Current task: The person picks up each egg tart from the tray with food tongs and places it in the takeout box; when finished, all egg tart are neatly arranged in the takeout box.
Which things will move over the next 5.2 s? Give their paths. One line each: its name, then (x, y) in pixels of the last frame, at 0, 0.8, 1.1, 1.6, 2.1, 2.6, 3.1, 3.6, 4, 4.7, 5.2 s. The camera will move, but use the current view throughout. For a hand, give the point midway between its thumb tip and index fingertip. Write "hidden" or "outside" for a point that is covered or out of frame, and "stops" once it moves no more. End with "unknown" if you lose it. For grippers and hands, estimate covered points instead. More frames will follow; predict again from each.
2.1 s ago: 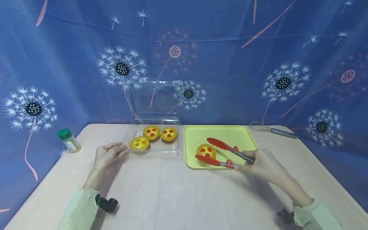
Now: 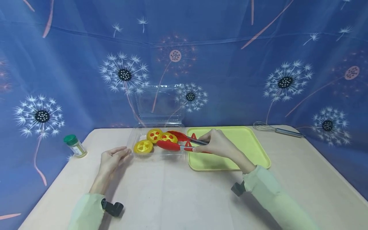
red-tipped food tongs: (193, 144) (186, 144) (185, 144) (184, 144) (184, 143) (184, 142) (186, 141) (204, 137) (241, 139) (281, 154) (308, 164)
egg tart with red topping: (168, 139) (164, 143) (164, 143) (163, 143) (162, 144) (162, 147) stops
right hand: (198, 150) (193, 150) (192, 150) (191, 149) (190, 150) (190, 148) (189, 145) (210, 139) (249, 140) unknown

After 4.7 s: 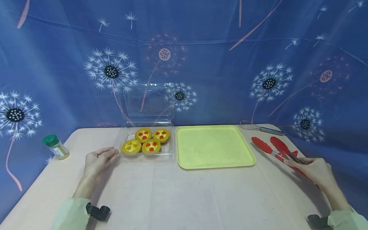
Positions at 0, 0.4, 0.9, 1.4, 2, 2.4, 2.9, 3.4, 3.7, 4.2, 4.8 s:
red-tipped food tongs: (265, 151) (288, 160) (286, 165) stops
left hand: (114, 150) (114, 151) (114, 150) (115, 149) (116, 147) (116, 129) (125, 121) (129, 121) (128, 121) (128, 120) (125, 122)

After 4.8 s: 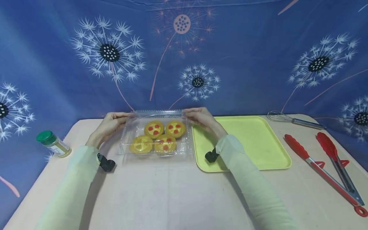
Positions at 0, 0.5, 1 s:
left hand: (131, 116) (128, 123) unknown

